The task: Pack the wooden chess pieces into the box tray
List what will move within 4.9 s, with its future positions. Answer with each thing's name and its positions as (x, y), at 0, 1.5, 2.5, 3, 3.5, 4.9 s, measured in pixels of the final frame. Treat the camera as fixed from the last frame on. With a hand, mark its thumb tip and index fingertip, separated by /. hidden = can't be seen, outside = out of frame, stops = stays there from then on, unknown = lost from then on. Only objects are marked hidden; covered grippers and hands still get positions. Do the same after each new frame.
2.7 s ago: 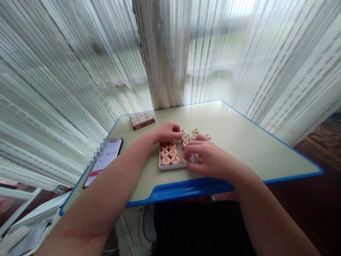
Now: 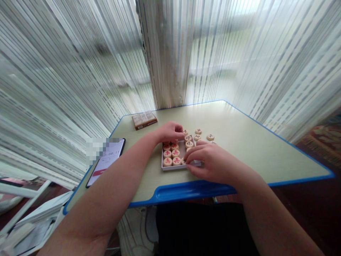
left hand: (184, 136)/(181, 138) (184, 136)/(181, 138) (184, 136)/(181, 138) (183, 136)/(181, 138) (184, 136)/(181, 138) (185, 152)/(188, 131)
right hand: (189, 165)/(187, 169) (190, 165)/(186, 169) (187, 166)/(181, 165) (187, 163)/(182, 166) (188, 162)/(184, 167) (197, 162)/(193, 167)

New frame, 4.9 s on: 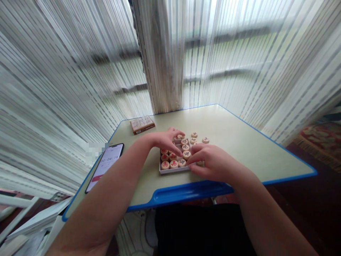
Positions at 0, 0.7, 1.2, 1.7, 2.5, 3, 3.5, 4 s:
right hand: (193, 165)/(189, 170) (191, 164)/(186, 168) (188, 166)/(184, 168) (188, 160)/(183, 161) (189, 164)/(185, 168) (190, 163)/(187, 168) (193, 157)/(190, 151) (191, 158)/(192, 155)

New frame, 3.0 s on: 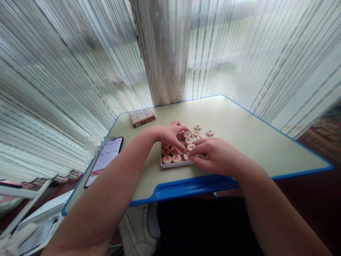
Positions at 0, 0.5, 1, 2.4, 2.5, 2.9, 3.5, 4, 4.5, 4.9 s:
right hand: (194, 157)/(191, 162) (197, 150)/(193, 144) (194, 152)/(195, 148) (195, 158)/(195, 164) (195, 158)/(201, 166) (195, 151)/(204, 162) (193, 150)/(193, 147) (196, 148)/(193, 147) (198, 146)/(195, 146) (200, 142)/(198, 144)

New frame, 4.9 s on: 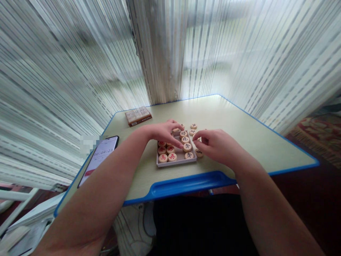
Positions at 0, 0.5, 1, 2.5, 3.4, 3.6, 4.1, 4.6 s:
round wooden chess piece: hidden hidden hidden (206, 132) (193, 132) (192, 132) hidden hidden
left hand: (181, 146)/(184, 130) (180, 148)/(184, 131) (183, 146)/(184, 131) (170, 126)/(178, 119) (174, 126)/(173, 127) (175, 129)/(173, 129) (169, 129)/(175, 127) (183, 126)/(188, 124)
right hand: (196, 141)/(194, 142) (206, 132)/(203, 135) (195, 145)/(191, 145) (209, 134)/(203, 131) (201, 141)/(190, 135) stops

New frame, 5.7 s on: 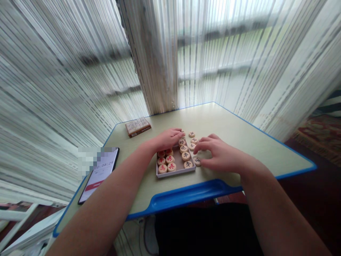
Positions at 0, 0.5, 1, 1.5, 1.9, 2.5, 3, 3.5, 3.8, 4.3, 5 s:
round wooden chess piece: (197, 161) (194, 149) (196, 143) (196, 138) (200, 147) (197, 156) (198, 155) (198, 157) (198, 156) stops
right hand: (199, 160)/(193, 156) (193, 152)/(193, 148) (191, 144)/(192, 144) (193, 143)/(186, 133) (202, 150)/(193, 146) (203, 156)/(191, 153) (200, 158)/(196, 154) (201, 160)/(196, 154) (198, 159)/(200, 155) (197, 151)/(198, 154) (199, 155)/(196, 152)

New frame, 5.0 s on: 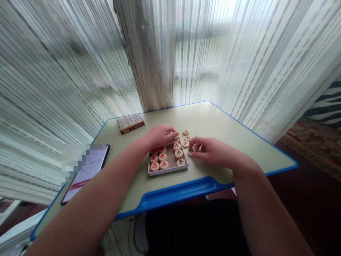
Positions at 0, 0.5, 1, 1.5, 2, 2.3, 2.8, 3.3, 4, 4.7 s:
round wooden chess piece with dark character: hidden (174, 134) (176, 130) (180, 130) (186, 133) (188, 137) (184, 159) (182, 160) (182, 159) (179, 161)
left hand: (178, 133)/(176, 135) (175, 133)/(177, 135) (175, 131)/(178, 130) (181, 134)/(181, 126) (184, 137)/(187, 126) (185, 139)/(189, 128) (175, 127)/(179, 125) (179, 131)/(181, 128) (180, 145)/(184, 137) (175, 160)/(185, 136)
right hand: (192, 153)/(189, 150) (194, 152)/(186, 147) (190, 153)/(191, 150) (190, 148)/(191, 146) (189, 141)/(187, 133) (187, 141)/(186, 135) (188, 163)/(185, 158) (185, 164)/(183, 159) (186, 162)/(182, 158) (186, 161)/(185, 161)

